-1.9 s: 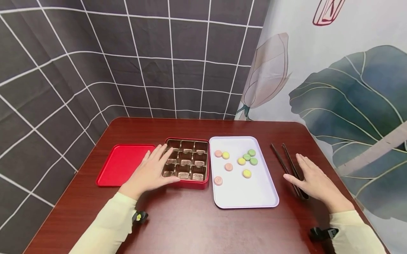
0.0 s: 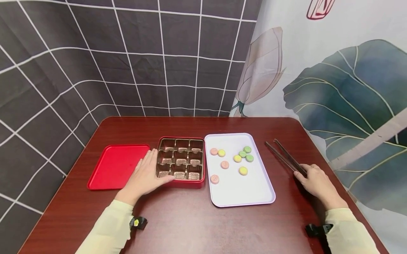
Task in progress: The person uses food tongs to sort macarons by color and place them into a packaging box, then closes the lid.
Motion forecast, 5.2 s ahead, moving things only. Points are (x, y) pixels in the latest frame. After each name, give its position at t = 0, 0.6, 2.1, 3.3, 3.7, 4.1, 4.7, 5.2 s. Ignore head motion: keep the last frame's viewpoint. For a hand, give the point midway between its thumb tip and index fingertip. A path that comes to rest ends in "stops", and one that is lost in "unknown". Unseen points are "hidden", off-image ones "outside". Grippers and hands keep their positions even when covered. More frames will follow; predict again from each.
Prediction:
metal food tongs: (288, 159) (289, 157) (274, 158) (260, 172) (255, 168) (255, 167) (254, 168) (252, 167)
right hand: (300, 170) (302, 165) (287, 167) (275, 179) (271, 178) stops

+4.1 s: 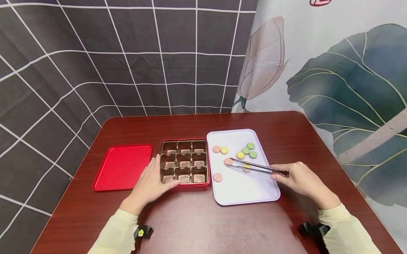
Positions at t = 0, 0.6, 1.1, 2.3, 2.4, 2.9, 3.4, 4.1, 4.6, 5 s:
metal food tongs: (256, 167) (256, 167) (255, 167) (237, 150) (236, 150) (228, 146) (225, 144) (220, 142) (217, 143) (216, 143)
pink macaron: (228, 162) (229, 162) (226, 161) (207, 146) (206, 146) (201, 145) (199, 146) (198, 149) stops
right hand: (274, 175) (274, 174) (272, 173) (255, 157) (253, 155) (244, 151) (239, 147) (234, 144) (230, 144) (230, 145)

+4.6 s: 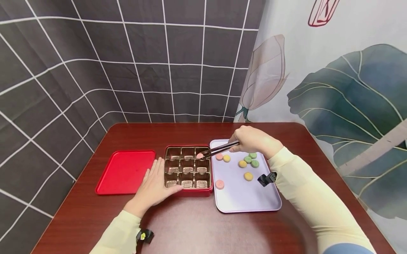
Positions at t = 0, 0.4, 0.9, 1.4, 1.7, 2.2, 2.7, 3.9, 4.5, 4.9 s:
metal food tongs: (220, 150) (220, 149) (219, 150) (220, 149) (221, 149) (223, 149) (228, 149) (244, 160) (253, 172) (254, 178)
right hand: (233, 151) (232, 151) (231, 150) (233, 151) (234, 151) (238, 150) (243, 149) (263, 164) (272, 176) (272, 181)

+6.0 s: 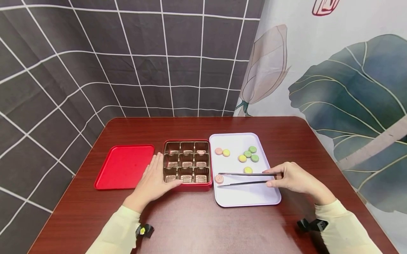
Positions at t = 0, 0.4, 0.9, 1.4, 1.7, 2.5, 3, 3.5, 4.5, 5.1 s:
metal food tongs: (250, 179) (249, 179) (248, 178) (248, 177) (248, 176) (251, 166) (242, 160) (233, 156) (224, 154) (222, 154)
pink macaron: (219, 179) (219, 179) (219, 178) (219, 177) (219, 176) (218, 164) (209, 159) (203, 158) (199, 161) (198, 164)
right hand: (269, 182) (268, 183) (267, 183) (266, 182) (267, 181) (270, 171) (260, 164) (251, 160) (241, 159) (237, 157)

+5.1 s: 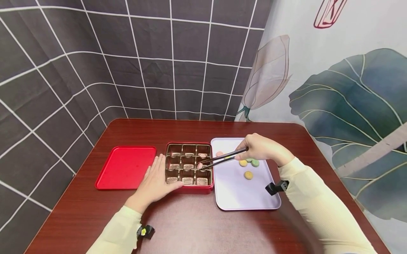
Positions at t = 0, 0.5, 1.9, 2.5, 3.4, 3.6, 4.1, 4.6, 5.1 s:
metal food tongs: (225, 157) (223, 156) (226, 157) (231, 160) (237, 158) (241, 156) (245, 156) stops
right hand: (239, 160) (237, 158) (242, 160) (247, 163) (254, 162) (259, 161) (262, 161) stops

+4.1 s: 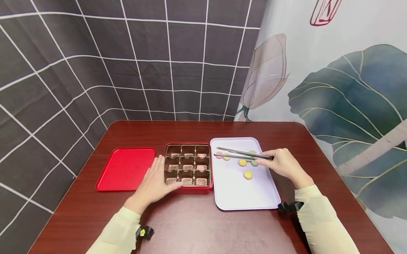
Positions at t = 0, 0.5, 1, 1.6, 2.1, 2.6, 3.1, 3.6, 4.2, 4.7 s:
right hand: (261, 160) (262, 161) (261, 160) (259, 164) (260, 168) (260, 167) (261, 167) (261, 166) (265, 165) (265, 168)

